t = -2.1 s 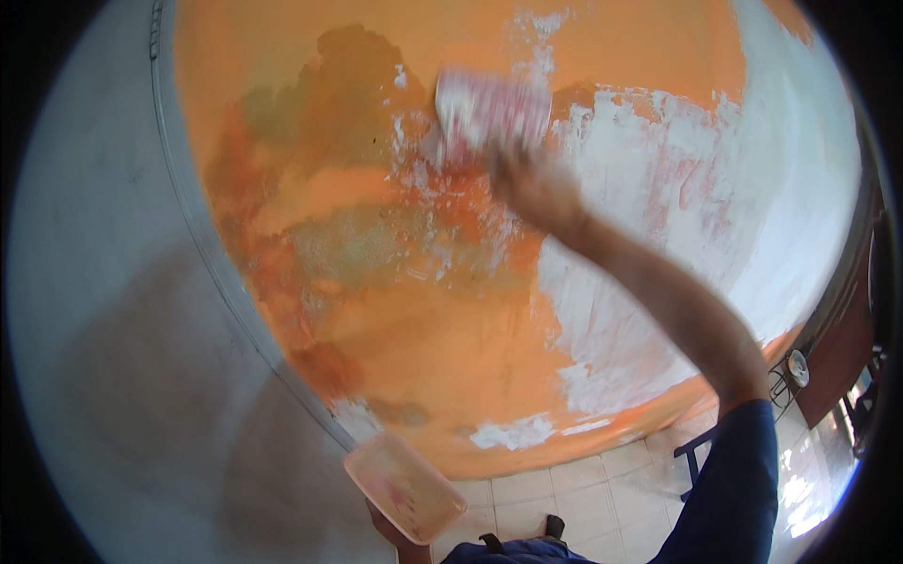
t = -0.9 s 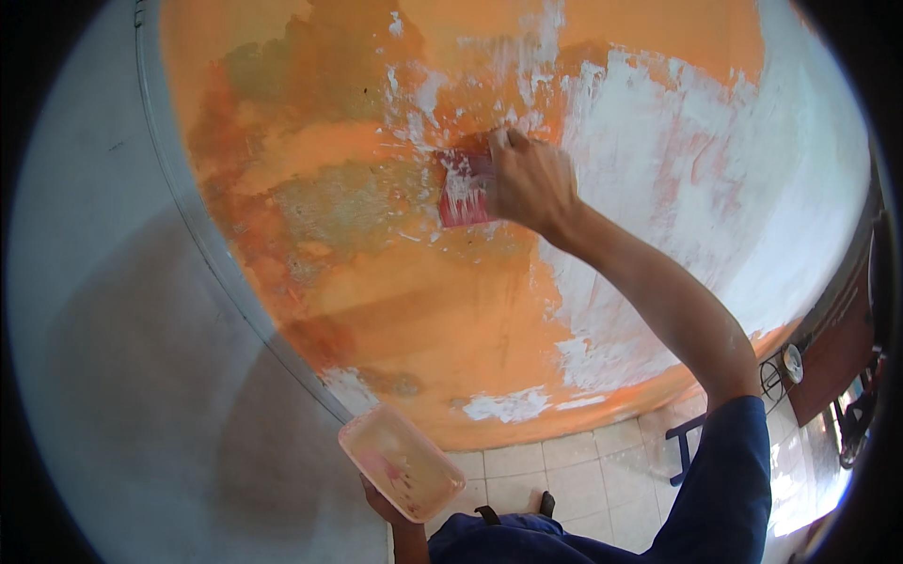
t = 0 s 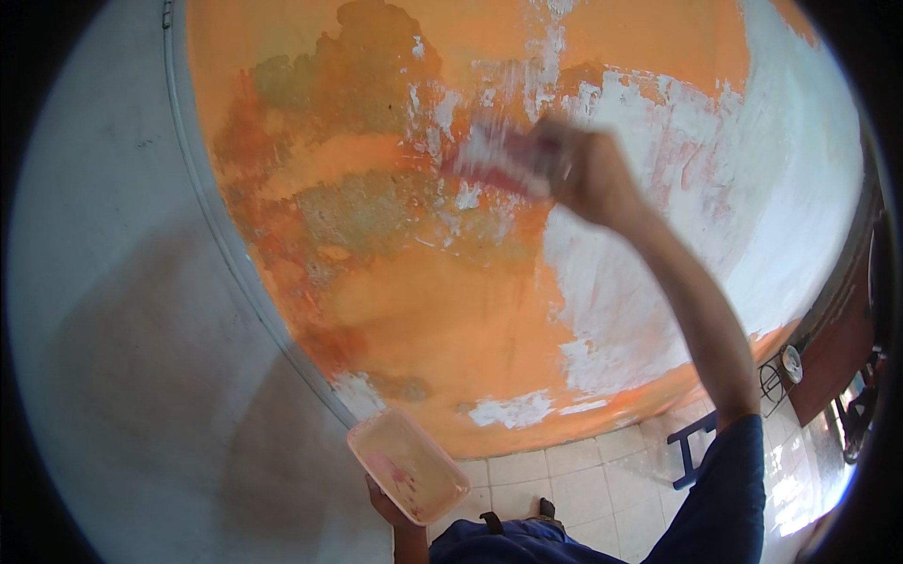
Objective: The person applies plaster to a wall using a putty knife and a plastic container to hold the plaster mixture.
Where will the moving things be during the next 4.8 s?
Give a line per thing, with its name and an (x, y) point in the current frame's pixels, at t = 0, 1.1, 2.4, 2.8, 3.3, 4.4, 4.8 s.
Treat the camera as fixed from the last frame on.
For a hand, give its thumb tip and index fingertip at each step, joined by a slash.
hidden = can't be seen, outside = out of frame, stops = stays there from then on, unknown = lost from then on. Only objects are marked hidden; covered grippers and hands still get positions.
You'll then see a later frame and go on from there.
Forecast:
red putty knife: (497, 155) (495, 226) hidden (501, 103) (504, 252) (551, 429) (528, 448)
pink plastic container: (408, 467) (407, 471) (421, 460) (427, 459) (417, 447) (487, 457) (488, 466)
left hand: (369, 475)/(377, 449) (372, 478)/(381, 454) (380, 473)/(389, 445) (386, 465)/(397, 437) (377, 457)/(389, 430) (440, 477)/(459, 442) (440, 487)/(461, 449)
right hand: (505, 174)/(501, 137) (515, 268)/(501, 241) (563, 19)/outside (510, 141)/(505, 103) (512, 284)/(507, 255) (569, 438)/(578, 428) (542, 460)/(545, 444)

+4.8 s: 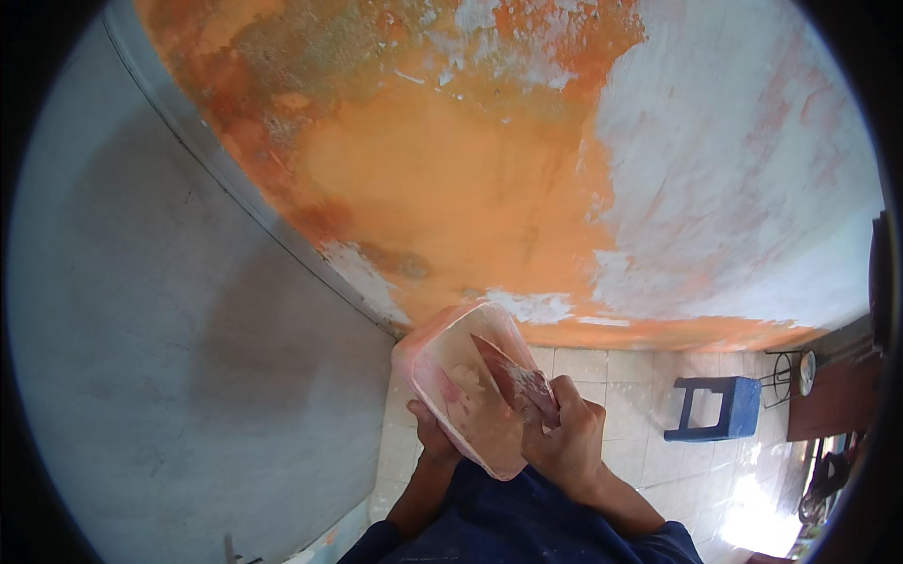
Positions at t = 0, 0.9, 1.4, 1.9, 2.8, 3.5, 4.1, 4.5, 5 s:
red putty knife: (518, 386) (520, 395) (511, 392) (546, 375) (631, 237) (574, 218) (575, 180) (599, 165) (574, 265)
pink plastic container: (467, 389) (470, 400) (470, 400) (461, 367) (510, 320) (479, 340) (480, 325) (481, 334) (469, 352)
left hand: (403, 407)/(441, 359) (406, 426)/(447, 375) (402, 416)/(451, 368) (414, 373)/(452, 341) (477, 339)/(496, 309) (463, 360)/(468, 333) (462, 344)/(467, 320) (470, 356)/(470, 326) (455, 372)/(460, 343)
right hand: (531, 408)/(541, 387) (530, 411)/(553, 388) (514, 408)/(538, 390) (555, 385)/(548, 369) (645, 262)/(638, 247) (574, 213)/(581, 203) (576, 162)/(572, 157) (604, 166)/(600, 155) (575, 310)/(575, 274)

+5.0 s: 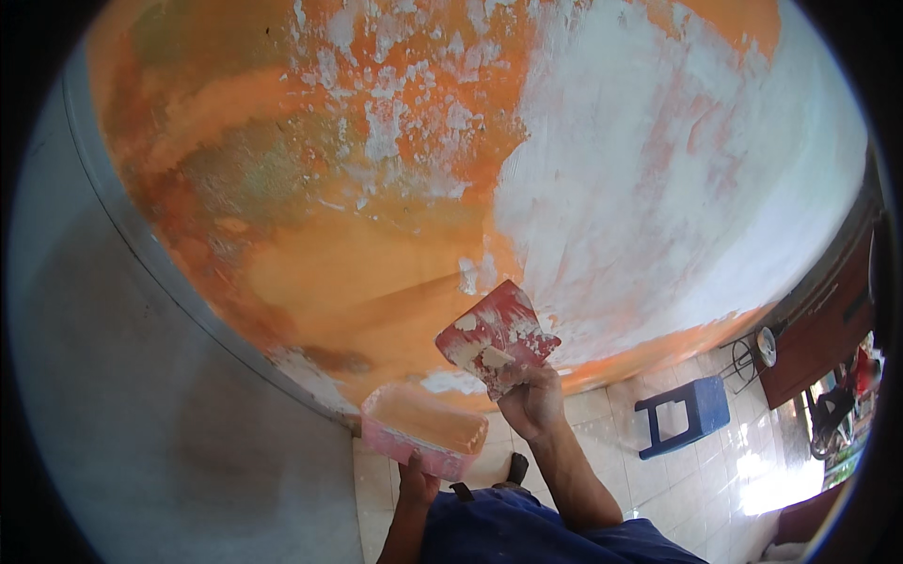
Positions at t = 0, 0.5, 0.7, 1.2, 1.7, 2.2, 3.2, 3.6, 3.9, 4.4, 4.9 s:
red putty knife: (498, 338) (490, 367) (464, 428) (468, 450) (466, 455) (504, 423) (470, 446) (470, 440) (498, 418) (514, 345) (503, 307)
pink plastic container: (423, 430) (443, 441) (453, 448) (463, 459) (456, 457) (446, 445) (448, 441) (452, 436) (452, 431) (429, 426) (417, 418)
left hand: (414, 451)/(413, 424) (419, 450)/(437, 434) (425, 455)/(447, 427) (431, 473)/(454, 436) (419, 479)/(444, 439) (394, 453)/(423, 418) (382, 456)/(426, 437) (393, 444)/(444, 415) (401, 431)/(437, 404) (383, 432)/(413, 408) (376, 420)/(404, 397)
right hand: (506, 376)/(501, 345) (503, 415)/(497, 393) (503, 431)/(509, 419) (491, 461)/(507, 441) (495, 465)/(498, 446) (517, 437)/(528, 414) (483, 459)/(498, 437) (482, 448)/(490, 435) (509, 424)/(505, 418) (518, 345)/(511, 338) (512, 297)/(506, 288)

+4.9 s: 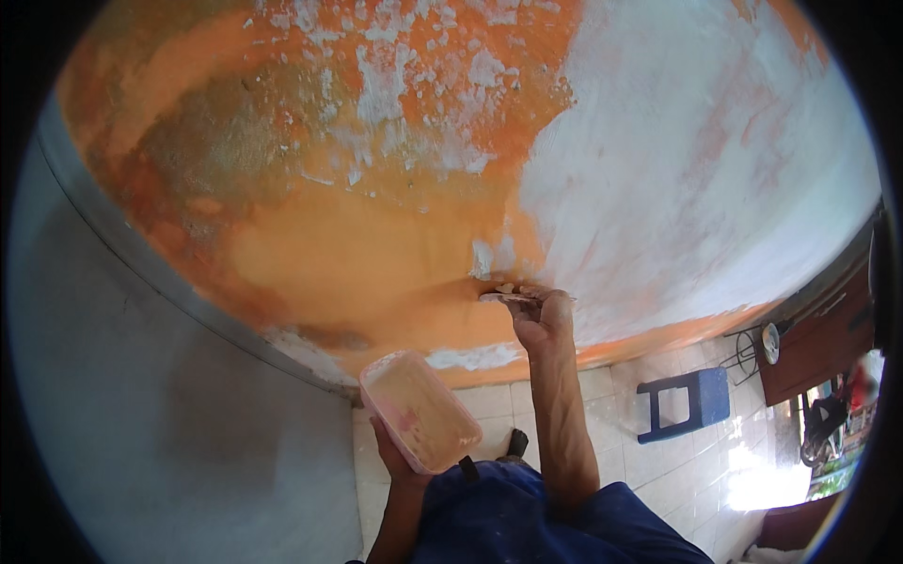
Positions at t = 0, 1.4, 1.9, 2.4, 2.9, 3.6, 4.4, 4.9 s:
red putty knife: (518, 298) (506, 317) (489, 224) (504, 355) (470, 400) (522, 471) (594, 413) (532, 403)
pink plastic container: (419, 412) (405, 436) (384, 419) (417, 430) (440, 431) (450, 447) (463, 456) (471, 453)
left hand: (375, 415)/(406, 388) (361, 440)/(388, 409) (345, 431)/(359, 398) (370, 432)/(399, 403) (382, 429)/(428, 404) (415, 451)/(440, 433) (408, 442)/(452, 426) (421, 447)/(456, 432)
right hand: (529, 287)/(522, 276) (511, 318)/(511, 293) (513, 189)/(495, 188) (523, 400)/(505, 351) (516, 429)/(496, 415) (560, 473)/(558, 461) (604, 433)/(599, 412) (566, 434)/(549, 394)

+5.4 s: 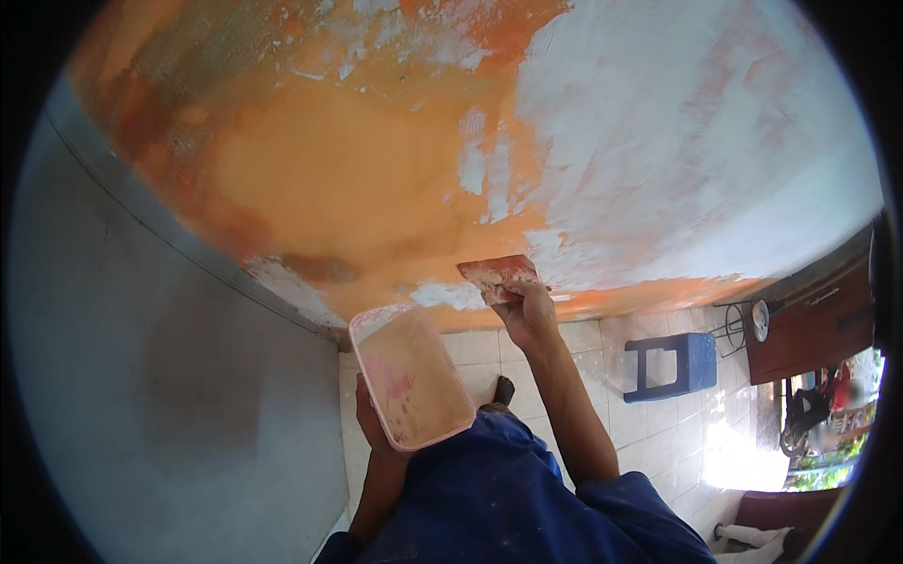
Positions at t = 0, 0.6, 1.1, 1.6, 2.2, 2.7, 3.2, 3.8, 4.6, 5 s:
red putty knife: (501, 276) (508, 234) (507, 239) (533, 223) (537, 169) (530, 246) (513, 226) (491, 156) (463, 236) (443, 294)
pink plastic container: (412, 376) (420, 362) (421, 356) (415, 345) (415, 350) (412, 376) (398, 384) (380, 369) (354, 381) (386, 371)
left hand: (363, 376)/(397, 351) (372, 359)/(403, 337) (375, 352)/(404, 333) (373, 342)/(398, 321) (373, 350)/(405, 326) (366, 378)/(396, 354) (352, 390)/(380, 362) (359, 372)/(380, 348) (335, 388)/(336, 364) (351, 373)/(371, 349)
right hand: (509, 280)/(503, 272) (535, 224)/(517, 228) (533, 228)/(526, 231) (565, 206)/(554, 217) (567, 150)/(557, 157) (545, 268)/(529, 261) (510, 223)/(503, 228) (509, 143)/(502, 147) (453, 243)/(448, 241) (458, 341)/(460, 318)

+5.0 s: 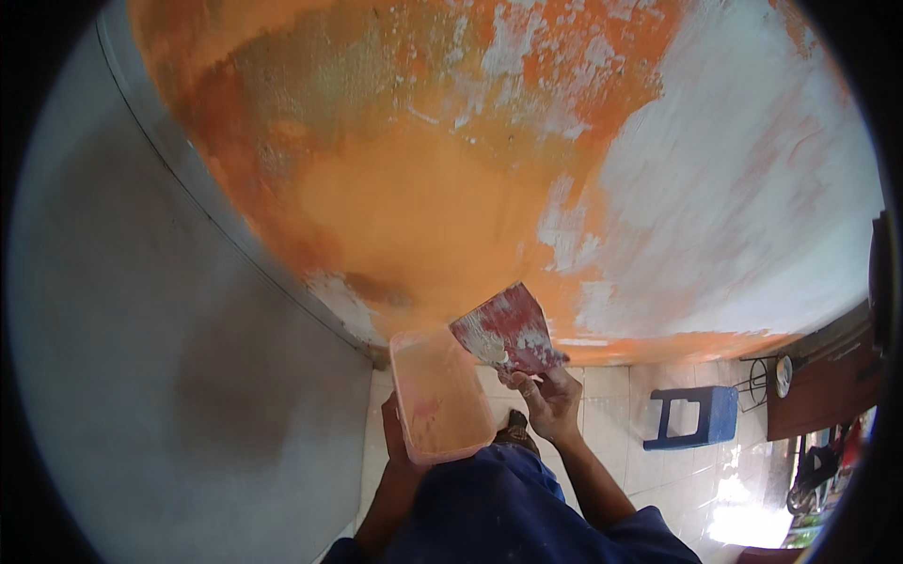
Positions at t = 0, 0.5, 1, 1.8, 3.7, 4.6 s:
red putty knife: (508, 333) (475, 408) (499, 455) (536, 473) (550, 421) (542, 384)
pink plastic container: (442, 396) (452, 407) hidden hidden (445, 436) (474, 436)
right hand: (517, 377)/(520, 356) (506, 425)/(505, 409) (517, 458)/(525, 446) (552, 473)/(560, 462) (564, 453)/(568, 442) (562, 415)/(557, 404)

